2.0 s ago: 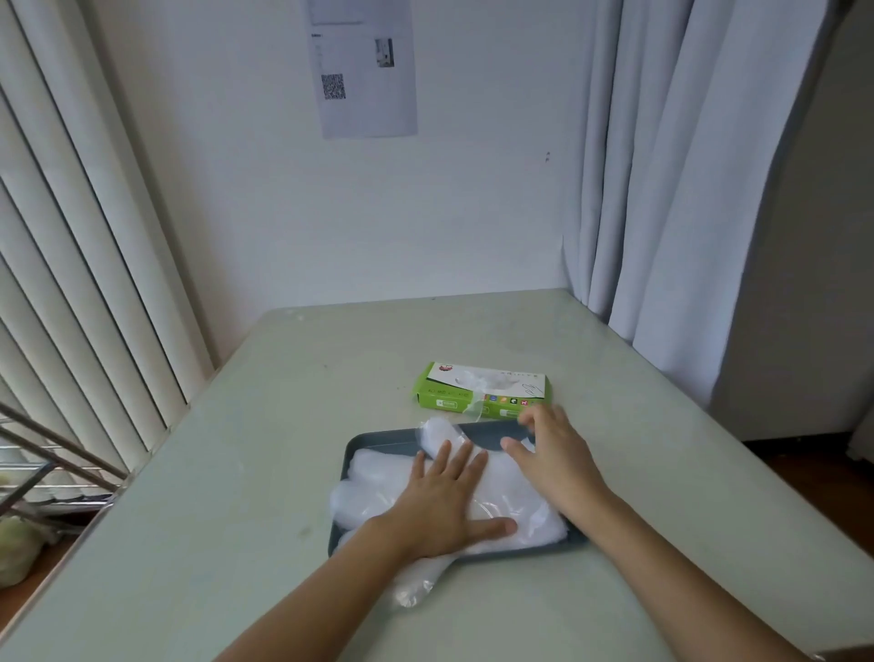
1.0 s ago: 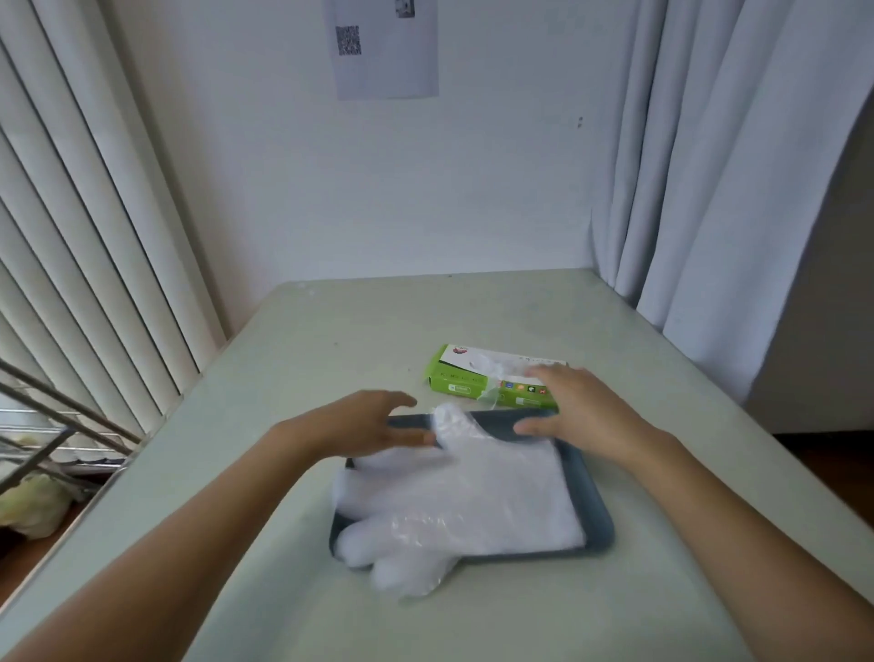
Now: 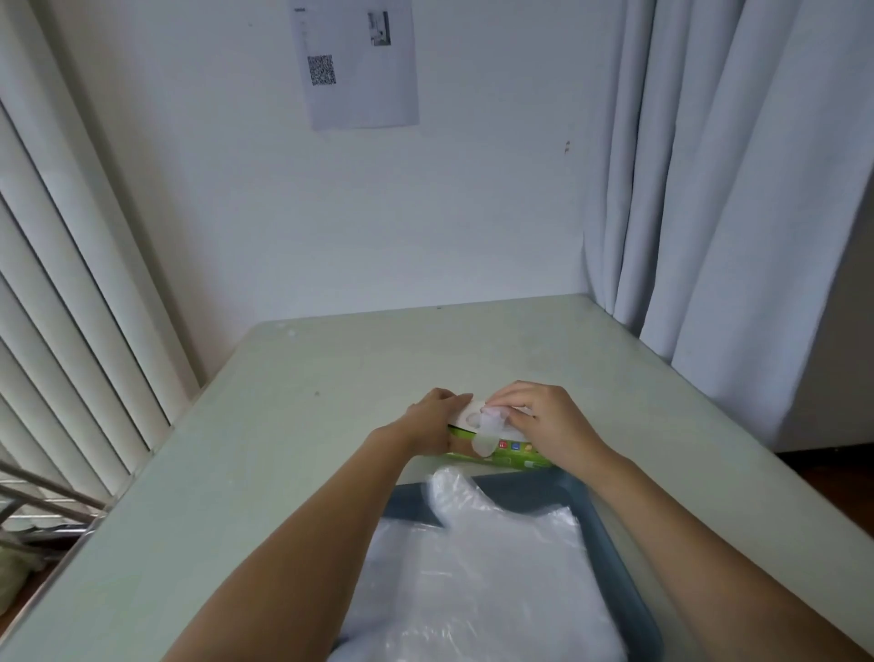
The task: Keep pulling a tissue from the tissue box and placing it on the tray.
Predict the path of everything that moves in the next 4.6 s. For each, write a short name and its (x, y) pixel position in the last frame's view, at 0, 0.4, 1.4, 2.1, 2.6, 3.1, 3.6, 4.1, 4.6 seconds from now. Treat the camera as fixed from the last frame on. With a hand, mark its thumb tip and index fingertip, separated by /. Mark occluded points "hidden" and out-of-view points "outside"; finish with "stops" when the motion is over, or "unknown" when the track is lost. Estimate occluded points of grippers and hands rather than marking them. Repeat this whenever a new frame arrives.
clear plastic glove: (489, 423) (510, 392) (551, 620) (441, 525) (456, 484) (462, 595) (484, 610) (495, 597) (481, 595)
left hand: (480, 451)/(469, 398) (484, 461)/(458, 419) (501, 578)/(529, 553) (352, 442)/(435, 489) (391, 485)/(420, 484) (388, 576)/(399, 585) (491, 548)/(491, 475) (526, 604)/(475, 498) outside/(460, 517)
right hand: (501, 409)/(485, 410) (532, 330)/(518, 345) (564, 462)/(522, 492) (505, 434)/(490, 447) (522, 417)/(493, 400) (539, 539)/(546, 558) (529, 526)/(506, 531) (533, 528)/(507, 503) (529, 646)/(512, 522)

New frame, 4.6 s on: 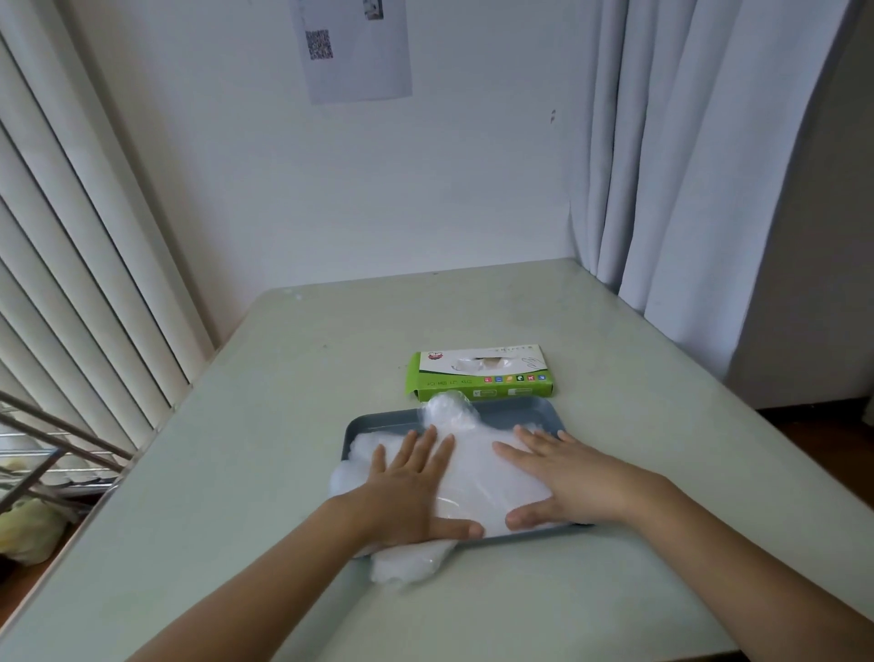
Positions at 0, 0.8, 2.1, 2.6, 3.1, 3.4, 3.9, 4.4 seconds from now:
clear plastic glove: hidden hidden (471, 364) (473, 368) (484, 366) (478, 366) (487, 358) (471, 362)
left hand: (478, 531)/(450, 432) (427, 496)/(363, 500) (470, 363)/(459, 331) (475, 384)/(466, 350) (475, 384)/(467, 350) (475, 383)/(467, 349) (476, 385)/(466, 352) (475, 387)/(462, 354)
right hand: (502, 518)/(493, 435) (520, 505)/(473, 434) (493, 365)/(493, 375) (498, 363)/(508, 377) (500, 343)/(506, 353) (490, 362)/(494, 368) (504, 339)/(505, 349) (479, 367)/(481, 362)

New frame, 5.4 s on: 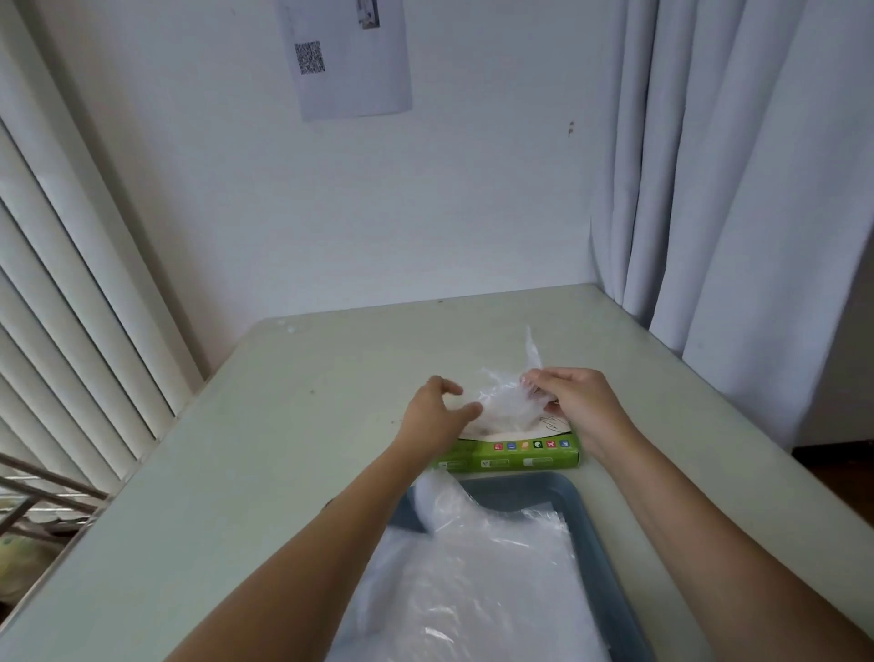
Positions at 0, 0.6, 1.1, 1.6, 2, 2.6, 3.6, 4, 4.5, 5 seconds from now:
green and white glove box: (508, 444) (509, 431) (512, 427) (511, 437) (516, 439) (512, 436) (504, 457) stops
clear plastic glove: (508, 399) (520, 374) (531, 352) (552, 379) (564, 376) (592, 400) (571, 504) (503, 469) (471, 471) (435, 638)
left hand: (478, 405)/(466, 395) (506, 434)/(505, 410) (507, 430)/(504, 419) (525, 464)/(518, 421) (524, 461)/(511, 418) (518, 469)/(511, 402) (583, 449)/(598, 456) (434, 395)/(456, 421) (372, 490)/(385, 473) (480, 556)/(498, 476)
right hand: (527, 375)/(520, 381) (534, 334)/(529, 353) (569, 292)/(558, 307) (547, 362)/(577, 353) (572, 384)/(587, 338) (631, 350)/(618, 342) (515, 364)/(500, 386) (663, 572)/(575, 459) (504, 399)/(496, 426) (415, 501)/(380, 546)

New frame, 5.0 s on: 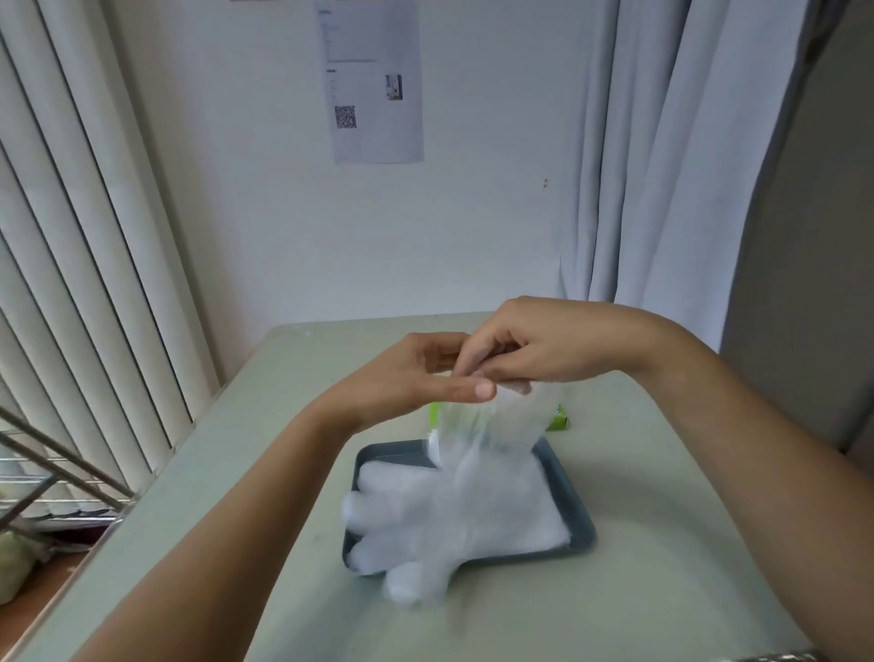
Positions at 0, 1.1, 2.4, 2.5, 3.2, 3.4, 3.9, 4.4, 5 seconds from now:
clear plastic glove: (478, 437) (451, 516) (470, 520) stops
clear plastic glove: hidden (512, 376) (512, 376) (514, 376) (531, 394) (524, 391) (529, 387) (526, 384) (522, 380)
left hand: (502, 393)/(506, 372) (395, 441)/(383, 438) (403, 469)/(388, 439) (424, 426)/(409, 405) (538, 359)/(526, 386) (526, 368)/(521, 381) (529, 376)/(530, 375) (518, 375)/(523, 370) (513, 363)/(517, 365)
right hand: (466, 375)/(450, 395) (523, 462)/(520, 480) (530, 395)/(544, 384) (537, 369)/(558, 361) (516, 380)/(526, 382) (515, 386)/(517, 386) (525, 385)/(547, 380) (535, 373)/(532, 373) (523, 373)/(533, 373)

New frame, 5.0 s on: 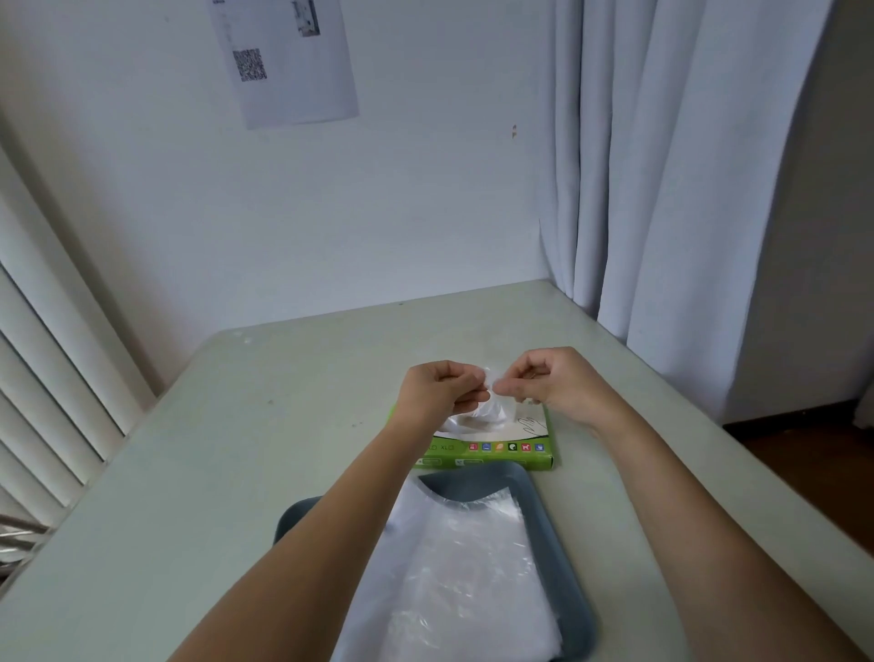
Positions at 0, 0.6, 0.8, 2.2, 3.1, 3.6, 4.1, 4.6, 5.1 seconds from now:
green and white glove box: (477, 440) (477, 440) (478, 442) (438, 528) stops
clear plastic glove: (490, 399) (485, 401) (476, 394) (499, 421) (390, 489) (371, 591) (404, 606) (408, 609) (408, 615)
left hand: (477, 375)/(483, 377) (465, 385)/(460, 395) (484, 428)/(436, 400) (477, 378)/(462, 388) (273, 321)/(272, 287) (348, 506)/(332, 508) (349, 558)/(334, 529) (466, 590)/(463, 515) (490, 640)/(458, 520)
right hand: (490, 390)/(504, 386) (503, 416)/(527, 400) (512, 416)/(522, 419) (467, 317)/(478, 333) (383, 329)/(390, 350) (459, 383)/(442, 406) (495, 519)/(507, 549) (490, 522)/(496, 550) (476, 449)/(479, 400)

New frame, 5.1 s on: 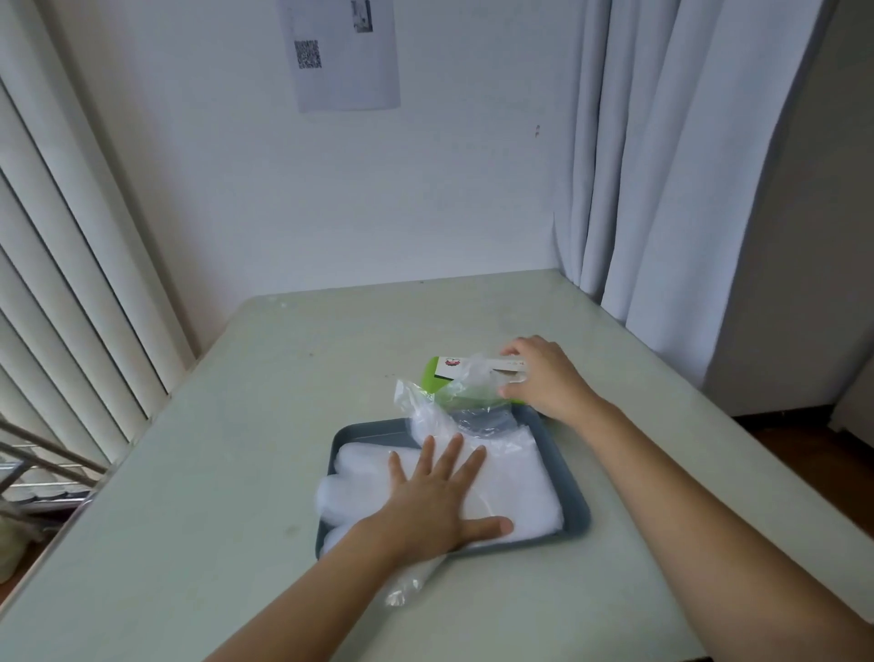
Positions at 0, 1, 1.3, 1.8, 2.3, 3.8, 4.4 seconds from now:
clear plastic glove: (464, 393) (502, 334) (529, 400) (498, 413) (414, 340) (436, 474) (447, 473)
left hand: (507, 524)/(481, 444) (503, 512)/(462, 433) (459, 407)/(429, 344) (483, 344)/(507, 391) (428, 311)/(441, 309) (385, 562)/(319, 571) (481, 545)/(452, 548)
right hand: (498, 390)/(501, 353) (529, 289)/(528, 296) (545, 310)/(539, 327) (480, 323)/(458, 334) (430, 425)/(395, 320) (500, 424)/(480, 435) (497, 426)/(488, 429)

